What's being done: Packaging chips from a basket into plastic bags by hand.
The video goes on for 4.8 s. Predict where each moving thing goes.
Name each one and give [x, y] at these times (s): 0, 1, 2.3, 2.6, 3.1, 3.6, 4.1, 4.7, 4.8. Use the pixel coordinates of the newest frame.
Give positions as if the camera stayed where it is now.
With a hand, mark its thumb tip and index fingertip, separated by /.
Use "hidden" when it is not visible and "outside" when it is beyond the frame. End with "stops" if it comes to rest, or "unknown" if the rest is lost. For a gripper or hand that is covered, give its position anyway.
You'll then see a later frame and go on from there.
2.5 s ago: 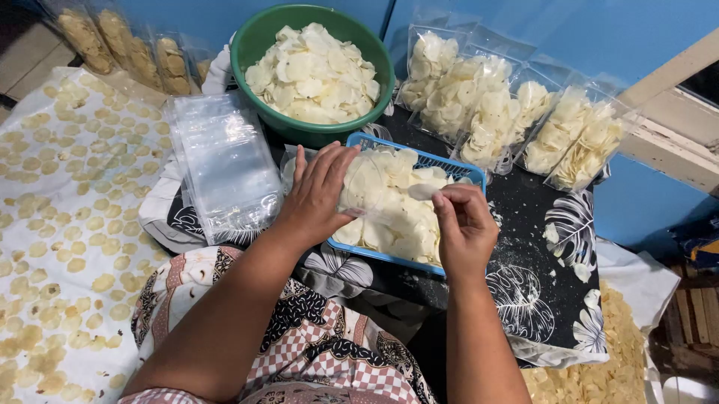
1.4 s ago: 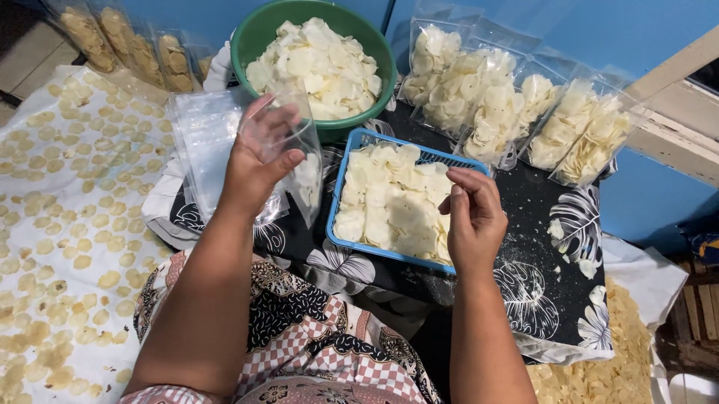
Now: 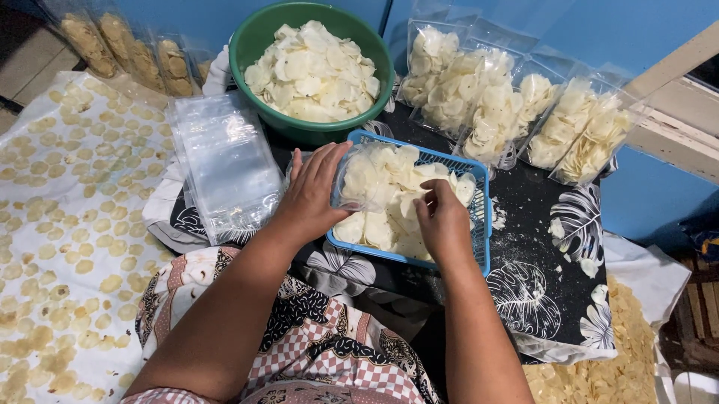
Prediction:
clear plastic bag: [335, 182] [334, 182] [300, 155] [327, 165] [339, 185] stops
left hand: [355, 208]/[347, 146] [361, 214]/[358, 149] [316, 157]/[278, 104] [349, 195]/[323, 125] [354, 214]/[354, 151] [358, 211]/[349, 147] [357, 211]/[347, 144] [356, 216]/[352, 149] [356, 215]/[352, 150]
right hand: [417, 205]/[424, 189] [413, 194]/[420, 196] [417, 235]/[402, 217] [416, 225]/[408, 219] [417, 195]/[415, 192] [411, 212]/[408, 206] [414, 226]/[412, 220] [420, 197]/[419, 195] [413, 198]/[412, 193]

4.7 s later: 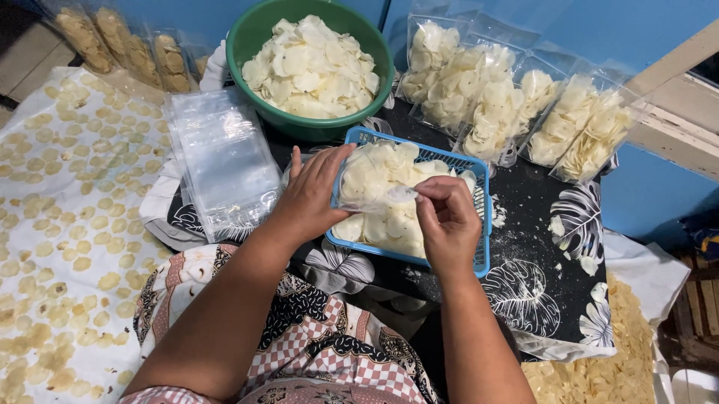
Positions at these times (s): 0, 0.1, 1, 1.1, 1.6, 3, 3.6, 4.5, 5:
right hand: [419, 195]/[419, 192] [412, 195]/[411, 191] [399, 211]/[401, 194] [398, 212]/[401, 197] [442, 182]/[443, 180] [417, 196]/[413, 194] [401, 196]/[398, 190] [403, 224]/[404, 206] [441, 185]/[438, 186]

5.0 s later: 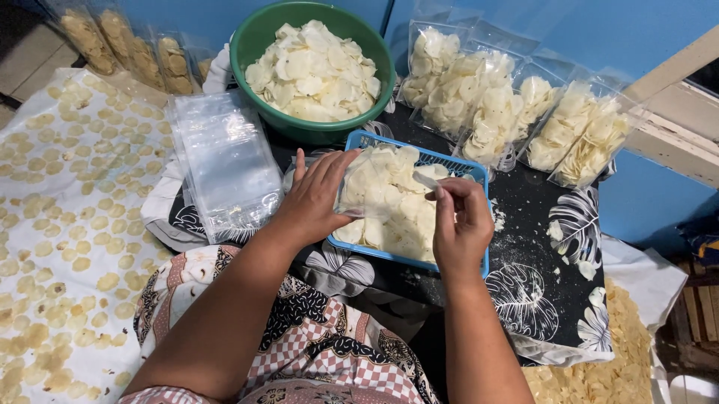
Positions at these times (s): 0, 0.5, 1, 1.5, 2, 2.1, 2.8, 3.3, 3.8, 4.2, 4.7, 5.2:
right hand: [443, 187]/[440, 188] [433, 191]/[422, 180] [389, 224]/[384, 219] [437, 188]/[430, 184] [422, 192]/[411, 192] [403, 210]/[402, 198] [384, 237]/[386, 228] [421, 195]/[423, 190] [394, 227]/[389, 219] [385, 244]/[387, 230] [428, 194]/[433, 192] [409, 196]/[399, 182]

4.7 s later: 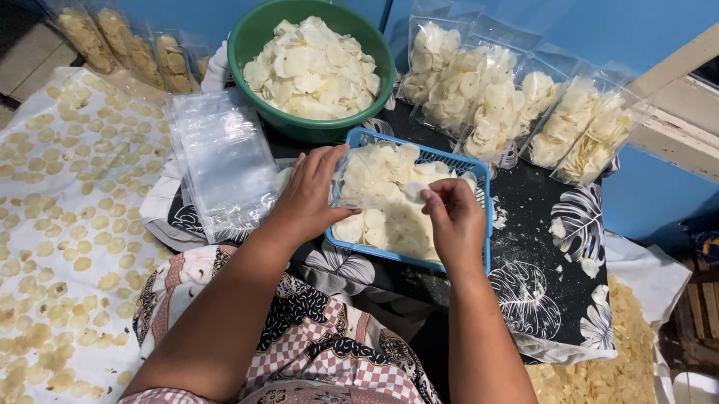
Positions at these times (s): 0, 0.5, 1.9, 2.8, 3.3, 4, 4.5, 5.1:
clear plastic bag: [336, 180] [334, 180] [301, 154] [338, 173] [338, 180] [342, 170] [340, 172] [337, 178]
left hand: [353, 211]/[344, 144] [355, 217]/[349, 150] [321, 165]/[285, 109] [351, 198]/[341, 141] [353, 213]/[351, 148] [349, 199]/[336, 139] [353, 204]/[338, 139] [354, 211]/[347, 144]
right hand: [428, 193]/[432, 190] [408, 195]/[397, 181] [399, 209]/[393, 197] [394, 223]/[396, 214] [409, 192]/[403, 188] [399, 220]/[391, 201] [407, 213]/[404, 204] [412, 188]/[412, 183]

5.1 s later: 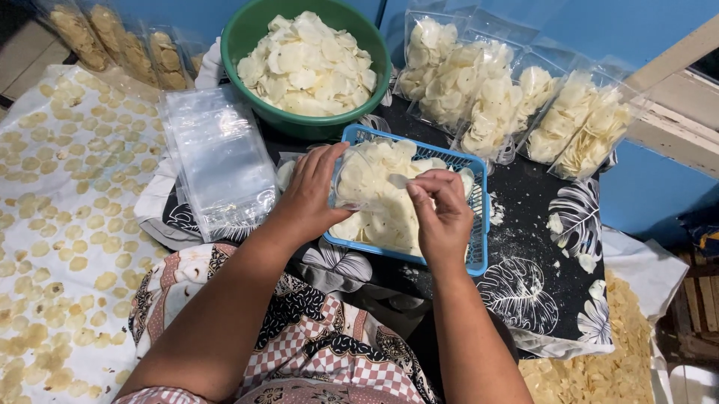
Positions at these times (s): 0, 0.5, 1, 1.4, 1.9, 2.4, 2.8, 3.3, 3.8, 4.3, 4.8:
right hand: [410, 186]/[410, 181] [391, 211]/[392, 206] [392, 214]/[393, 206] [435, 186]/[439, 182] [410, 188]/[406, 176] [382, 230]/[383, 209] [381, 233]/[379, 221] [419, 204]/[417, 194] [464, 219]/[457, 211] [428, 228]/[425, 211] [430, 200]/[428, 195]

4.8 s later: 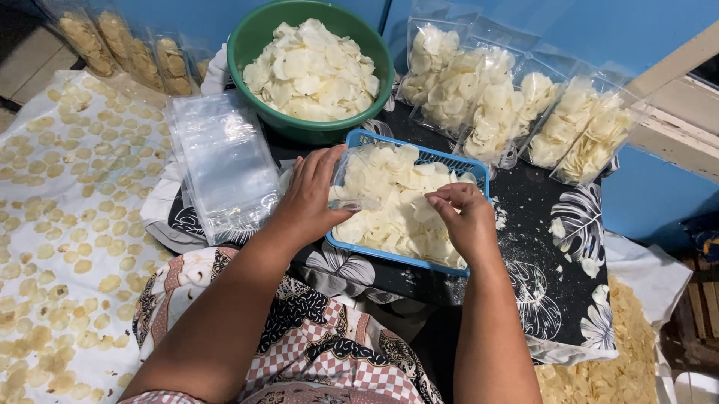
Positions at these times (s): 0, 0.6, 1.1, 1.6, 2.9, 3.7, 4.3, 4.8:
clear plastic bag: [336, 178] [335, 182] [334, 180] [307, 157] [337, 181] stops
left hand: [354, 208]/[344, 144] [357, 211]/[348, 146] [354, 210]/[347, 145] [329, 158]/[282, 115] [359, 210]/[360, 150] [359, 200]/[338, 136] [361, 210]/[351, 145] [360, 206]/[349, 145]
right hand: [432, 202]/[430, 197] [428, 193]/[441, 188] [437, 188]/[428, 181] [414, 230]/[405, 210] [400, 204]/[395, 198] [379, 221]/[385, 216] [431, 185]/[436, 192] [432, 183]/[425, 178]

